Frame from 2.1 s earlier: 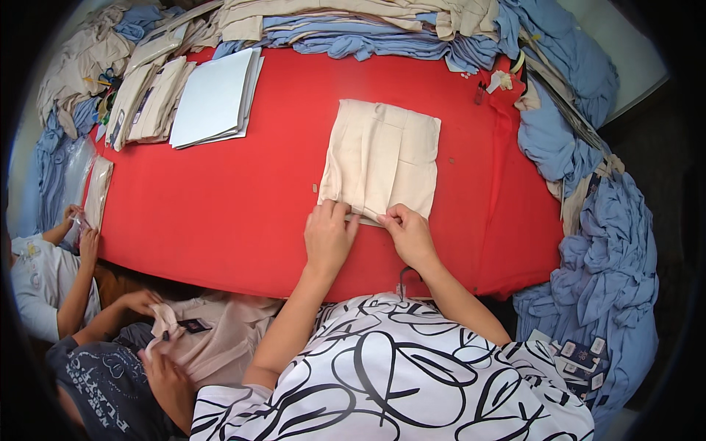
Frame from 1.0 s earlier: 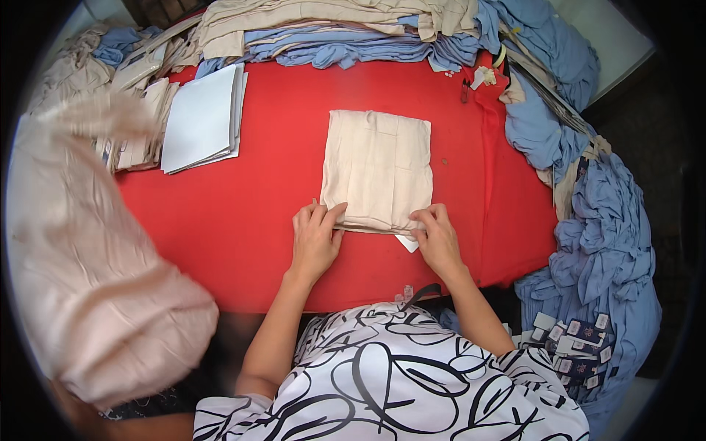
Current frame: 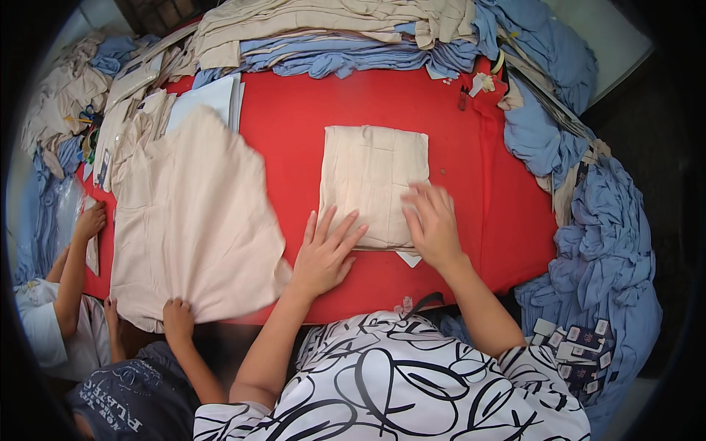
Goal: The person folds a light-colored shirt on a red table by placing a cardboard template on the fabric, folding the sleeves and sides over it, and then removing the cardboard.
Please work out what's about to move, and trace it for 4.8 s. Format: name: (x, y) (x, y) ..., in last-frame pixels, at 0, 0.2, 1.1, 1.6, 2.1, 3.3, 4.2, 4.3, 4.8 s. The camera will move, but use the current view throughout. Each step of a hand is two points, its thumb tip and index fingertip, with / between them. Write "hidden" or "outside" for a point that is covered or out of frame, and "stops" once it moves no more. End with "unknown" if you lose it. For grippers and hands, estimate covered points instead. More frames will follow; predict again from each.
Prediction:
folded beige buttoned shirt with tag: (375, 187) (374, 189) (376, 197) (372, 198) (373, 198) (420, 189) (399, 207) (401, 209) (401, 215)
left hand: (350, 256)/(360, 230) (351, 250)/(365, 234) (364, 130)/(358, 127) (352, 134)/(355, 137) (321, 197)/(298, 173) (340, 142)/(331, 122) (417, 150)/(404, 137) (424, 149)/(412, 138) (424, 151)/(414, 148)
right hand: (408, 207)/(405, 196) (372, 140)/(370, 125) (367, 178)/(374, 154) (368, 180)/(374, 155) (369, 213)/(365, 185) (466, 139)/(446, 116) (431, 167)/(435, 152) (434, 171)/(441, 152) (439, 198)/(432, 184)

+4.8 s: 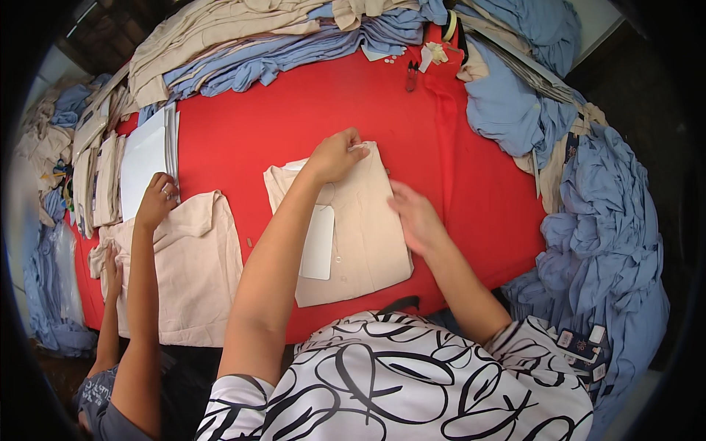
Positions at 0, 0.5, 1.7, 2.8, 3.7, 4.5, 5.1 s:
folded beige buttoned shirt with tag: (346, 226) (346, 233) (326, 169) stops
left hand: (366, 150)/(355, 148) (373, 158)/(362, 150) (265, 120)/(264, 115) (263, 121)/(263, 117) (271, 122)/(274, 120) (273, 121)/(277, 120) (269, 125)/(272, 122)
right hand: (387, 203)/(381, 186) (381, 248)/(391, 209) (343, 92)/(343, 82) (423, 120)/(421, 113) (424, 109)/(424, 104) (381, 142)/(382, 135) (383, 140)/(382, 135)

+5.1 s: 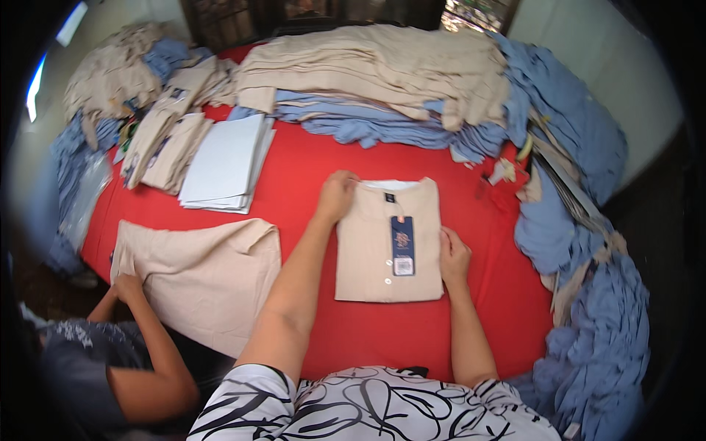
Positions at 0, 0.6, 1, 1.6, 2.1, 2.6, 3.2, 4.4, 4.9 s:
folded beige buttoned shirt with tag: (388, 240) (399, 241) (382, 243) (250, 159) (177, 145) (171, 148) (166, 144) (171, 152) (171, 152)
beige long-sleeved shirt: hidden hidden hidden hidden hidden hidden hidden (414, 42) (350, 280)
left hand: (354, 183)/(356, 181) (353, 181)/(356, 177) (347, 183)/(349, 175) (237, 100)/(246, 91) (179, 98)/(181, 96) (185, 107)/(184, 102) (193, 140)/(196, 121) (348, 205)/(335, 175) (327, 203)/(313, 192)
right hand: (446, 233)/(445, 228) (443, 199)/(446, 192) (428, 194)/(429, 191) (328, 106)/(319, 95) (219, 132)/(220, 124) (210, 129)/(207, 128) (211, 113)/(212, 111) (423, 68)/(424, 67) (393, 283)/(381, 277)

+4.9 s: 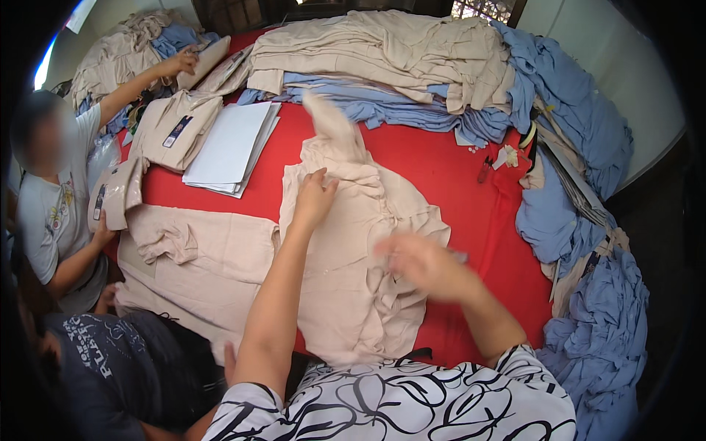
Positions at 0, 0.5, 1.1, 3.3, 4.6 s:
beige long-sleeved shirt: (355, 254) (357, 276) (428, 232) (423, 267) (400, 257)
gray-brown cardboard template: (570, 172) (570, 172) (570, 172) (570, 172) (487, 189)
left hand: (337, 179)/(323, 168) (312, 219)/(308, 199) (341, 230)/(318, 239) (327, 226)/(327, 216) (305, 282)/(304, 262)
right hand: (396, 256)/(385, 250) (450, 272)/(447, 259) (515, 272)/(530, 257) (515, 306)/(523, 293) (559, 218)/(554, 199)

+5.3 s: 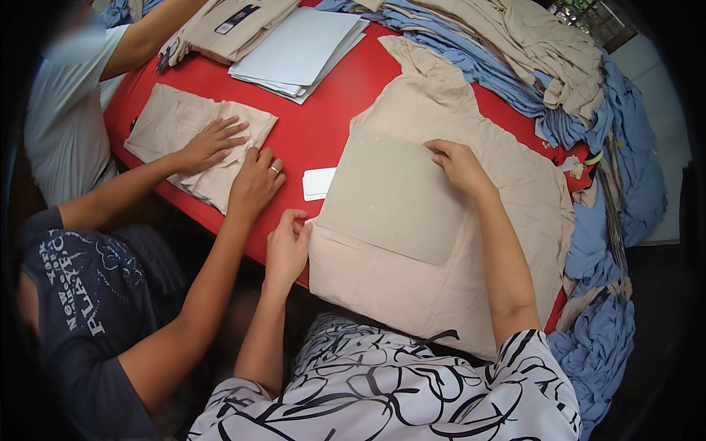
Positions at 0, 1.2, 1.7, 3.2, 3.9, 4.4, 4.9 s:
beige long-sleeved shirt: (441, 226) (449, 243) (460, 257) (450, 257) (448, 262) (446, 254) (447, 263)
gray-brown cardboard template: (394, 196) (345, 161) stops
left hand: (306, 227)/(302, 217) (388, 207)/(367, 168) (382, 216)/(383, 202) (365, 231)/(377, 213) (376, 235)/(378, 215) (376, 231)/(369, 218) (384, 209)/(375, 207)
right hand: (437, 157)/(429, 146) (378, 180)/(376, 152) (540, 212)/(536, 187) (443, 300)/(442, 286) (372, 328)/(374, 315) (461, 248)/(466, 246) (381, 319)/(381, 310)

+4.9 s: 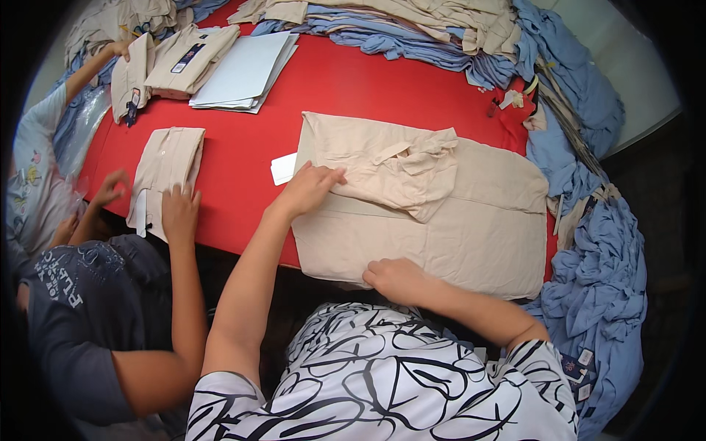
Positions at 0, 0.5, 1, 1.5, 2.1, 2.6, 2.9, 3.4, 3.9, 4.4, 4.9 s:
beige long-sleeved shirt: (419, 209) (424, 180) (437, 180) (421, 175) (410, 160) (412, 160) (407, 165) (420, 165) (430, 164) (425, 172) (429, 174)
left hand: (345, 176)/(339, 182) (327, 183)/(316, 175) (302, 162)/(302, 150) (300, 163)/(299, 152) (323, 127)/(314, 124) (325, 119)/(309, 124) (324, 120)/(311, 125) (363, 139)/(359, 132) (342, 104)/(330, 105) (388, 171)/(387, 145) (390, 170)/(387, 145)
right hand: (377, 284)/(374, 276) (460, 237)/(471, 226) (543, 194)/(546, 189) (509, 184)/(521, 176) (382, 187)/(375, 177) (369, 147)/(362, 137) (488, 179)/(484, 166) (452, 166)/(456, 160) (424, 183)/(425, 181) (442, 190)/(441, 186) (492, 234)/(499, 242)

